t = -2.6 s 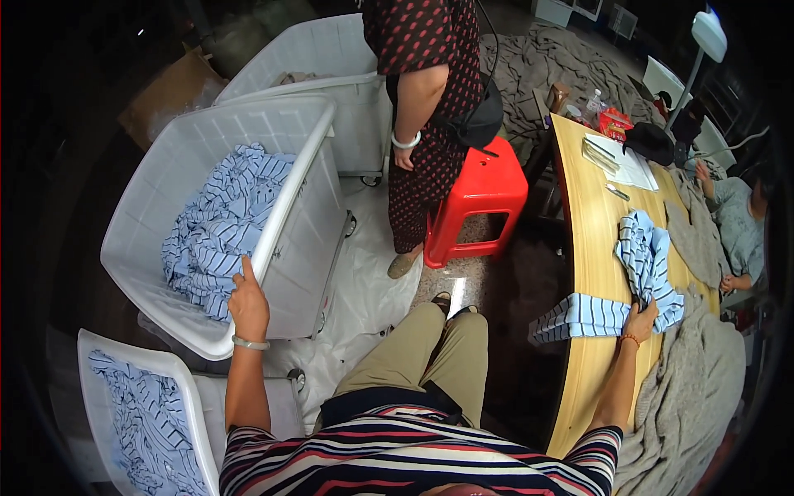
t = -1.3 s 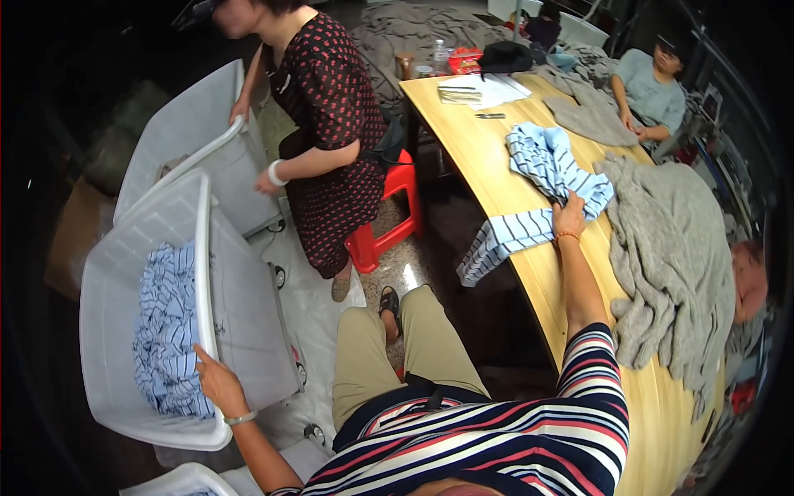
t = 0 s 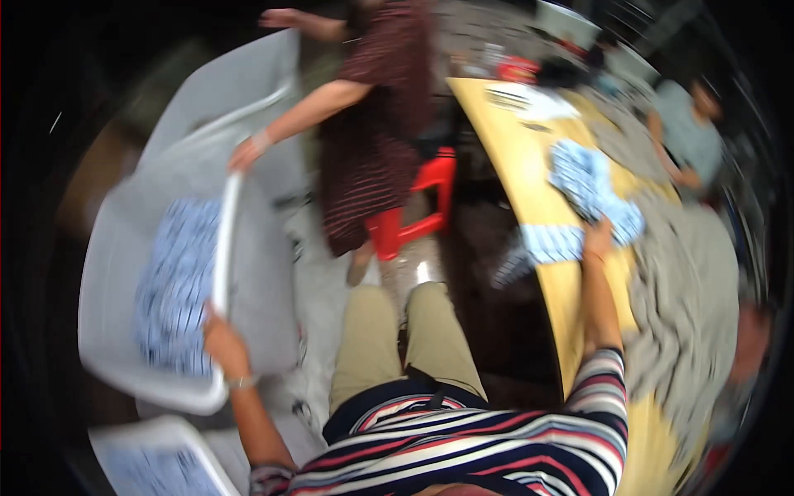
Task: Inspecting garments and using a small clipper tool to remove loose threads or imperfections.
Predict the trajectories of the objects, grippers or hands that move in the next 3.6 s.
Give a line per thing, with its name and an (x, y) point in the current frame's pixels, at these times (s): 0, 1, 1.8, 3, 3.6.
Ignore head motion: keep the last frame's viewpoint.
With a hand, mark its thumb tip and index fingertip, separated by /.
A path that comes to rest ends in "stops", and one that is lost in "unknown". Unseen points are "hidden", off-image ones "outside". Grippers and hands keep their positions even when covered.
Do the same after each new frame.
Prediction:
large white plastic wheeled bin: (192, 273) (204, 276) (211, 288) stops
left hand: (219, 323)/(207, 302) (256, 352)/(235, 327) (233, 449)/(201, 441) (198, 410)/(175, 417) (199, 378)/(178, 378)
right hand: (585, 224)/(602, 216) (568, 195)/(583, 187) (602, 226)/(618, 222) (579, 224)/(594, 213) (579, 223)/(595, 212)

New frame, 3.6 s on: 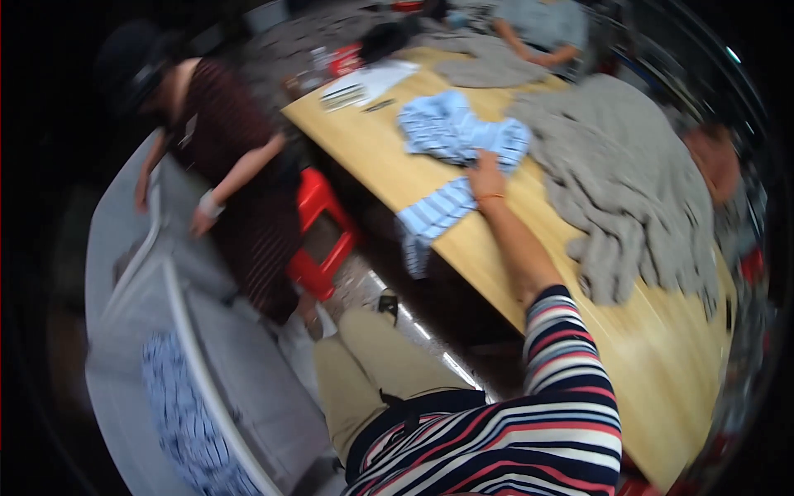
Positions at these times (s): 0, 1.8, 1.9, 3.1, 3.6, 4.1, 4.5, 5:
light blue striped shirt: hidden hidden hidden (194, 410) (227, 473) (237, 400) (243, 396) (285, 394)
left hand: (237, 489)/outside (243, 435)/(243, 430) (245, 434)/(245, 429) (158, 358)/(156, 353) (425, 433)/(402, 428) (186, 385)/(163, 381) (217, 402)/(225, 419) (348, 406)/(336, 411)
right hand: (465, 172)/(476, 151) (487, 159)/(498, 141) (488, 157)/(498, 140) (408, 213)/(402, 198) (263, 427)/(270, 435) (390, 282)/(371, 288) (505, 190)/(486, 198) (446, 266)/(453, 258)

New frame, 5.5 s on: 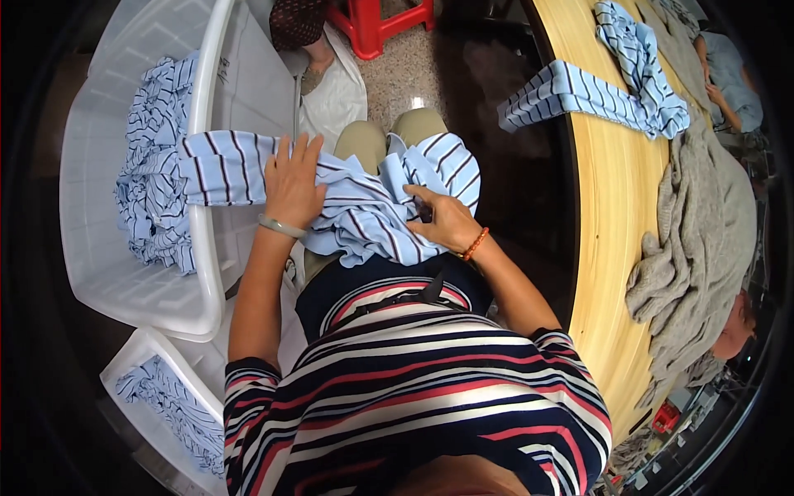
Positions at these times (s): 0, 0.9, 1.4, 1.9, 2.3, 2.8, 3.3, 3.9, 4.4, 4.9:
light blue striped shirt: (360, 205) (367, 223) (400, 217) stops
small black thread clipper: hidden hidden (470, 203) (463, 180) (444, 203) (430, 199) (435, 200) (437, 202) (471, 202) (473, 185)
left hand: (324, 174)/(324, 146) (353, 259)/(342, 215) (414, 210)/(416, 200) (394, 203)/(406, 197) (394, 196)/(405, 186) (401, 200)/(415, 189) unknown
right hand: (412, 224)/(412, 188) (421, 220)/(416, 214) (436, 209)/(428, 183) (442, 195)/(440, 165) (441, 212)/(434, 174) (429, 211)/(424, 177) (436, 211)/(431, 180) (437, 213)/(434, 182) (443, 208)/(446, 197) (450, 193)/(450, 181)

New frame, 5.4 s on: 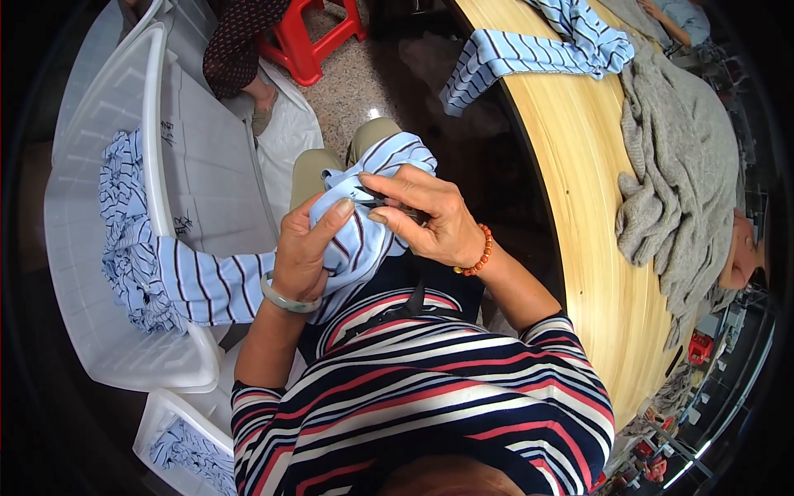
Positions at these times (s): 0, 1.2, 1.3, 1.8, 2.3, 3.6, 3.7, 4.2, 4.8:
light blue striped shirt: (354, 229) (333, 227) (333, 227) (356, 215) (363, 216) (366, 224) (366, 224) (369, 224) (362, 227)
small black thread clipper: (387, 202) (430, 156) (433, 153) (437, 135) (425, 151) (392, 188) (394, 187) (417, 180) (427, 164)
left hand: (345, 204)/(358, 195) (324, 216)/(319, 203) (316, 214)/(317, 199) (333, 215)/(339, 195) (344, 204)/(349, 176) (353, 191)/(366, 180) (353, 191)/(367, 181) (357, 192)/(370, 182) (353, 217)/(362, 201)
right hand: (382, 215)/(370, 177) (414, 182)/(412, 172) (410, 170)/(411, 157) (409, 147)/(413, 139) (405, 161)/(406, 151) (392, 200)/(379, 168) (394, 198)/(382, 167) (396, 195)/(387, 164) (399, 176)/(396, 161)

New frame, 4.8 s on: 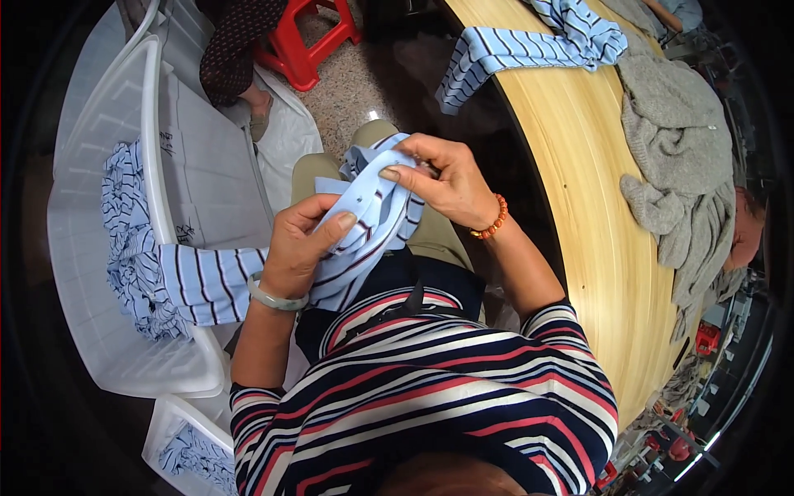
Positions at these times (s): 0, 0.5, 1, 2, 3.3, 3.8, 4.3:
light blue striped shirt: (360, 229) (357, 232) (359, 238) (373, 226) (363, 209) (359, 161) (418, 101)
small black thread clipper: (422, 165) (387, 197) (386, 190) (446, 170) (421, 192) hidden hidden
left hand: (350, 220)/(359, 204) (348, 204)/(359, 195) (356, 204)/(364, 195) (368, 198)/(381, 186) (346, 196)/(358, 191) (272, 236)/(276, 211) (111, 219)/(106, 210)
right hand: (393, 178)/(391, 164) (385, 211)/(369, 177) (377, 220)/(369, 193) (417, 189)/(420, 181) (391, 217)/(384, 154) (465, 132)/(460, 127) unknown

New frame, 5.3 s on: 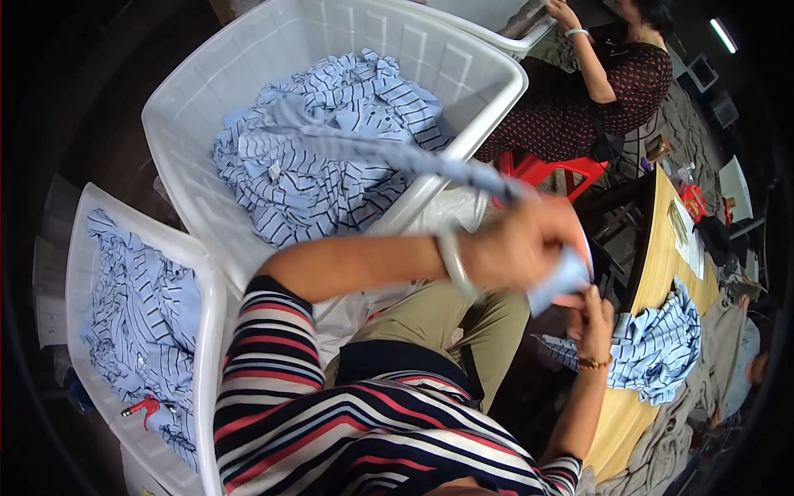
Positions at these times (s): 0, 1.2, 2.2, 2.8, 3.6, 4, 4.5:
light blue striped shirt: (385, 155) (477, 328) (477, 368) (508, 395) (522, 391) (528, 389) (528, 384)
small black thread clipper: hidden hidden hidden (543, 407) (534, 420) (547, 404) (548, 400)
left hand: (560, 259)/(573, 258) (492, 391)/(496, 381) (449, 338)/(462, 332) (508, 407)/(517, 398) unknown
right hand: (586, 290)/(571, 284) (598, 389)/(608, 384) (502, 383)/(508, 375) (529, 407)/(529, 400) (525, 424)/(546, 406) (540, 403)/(555, 387) (542, 401)/(555, 385)

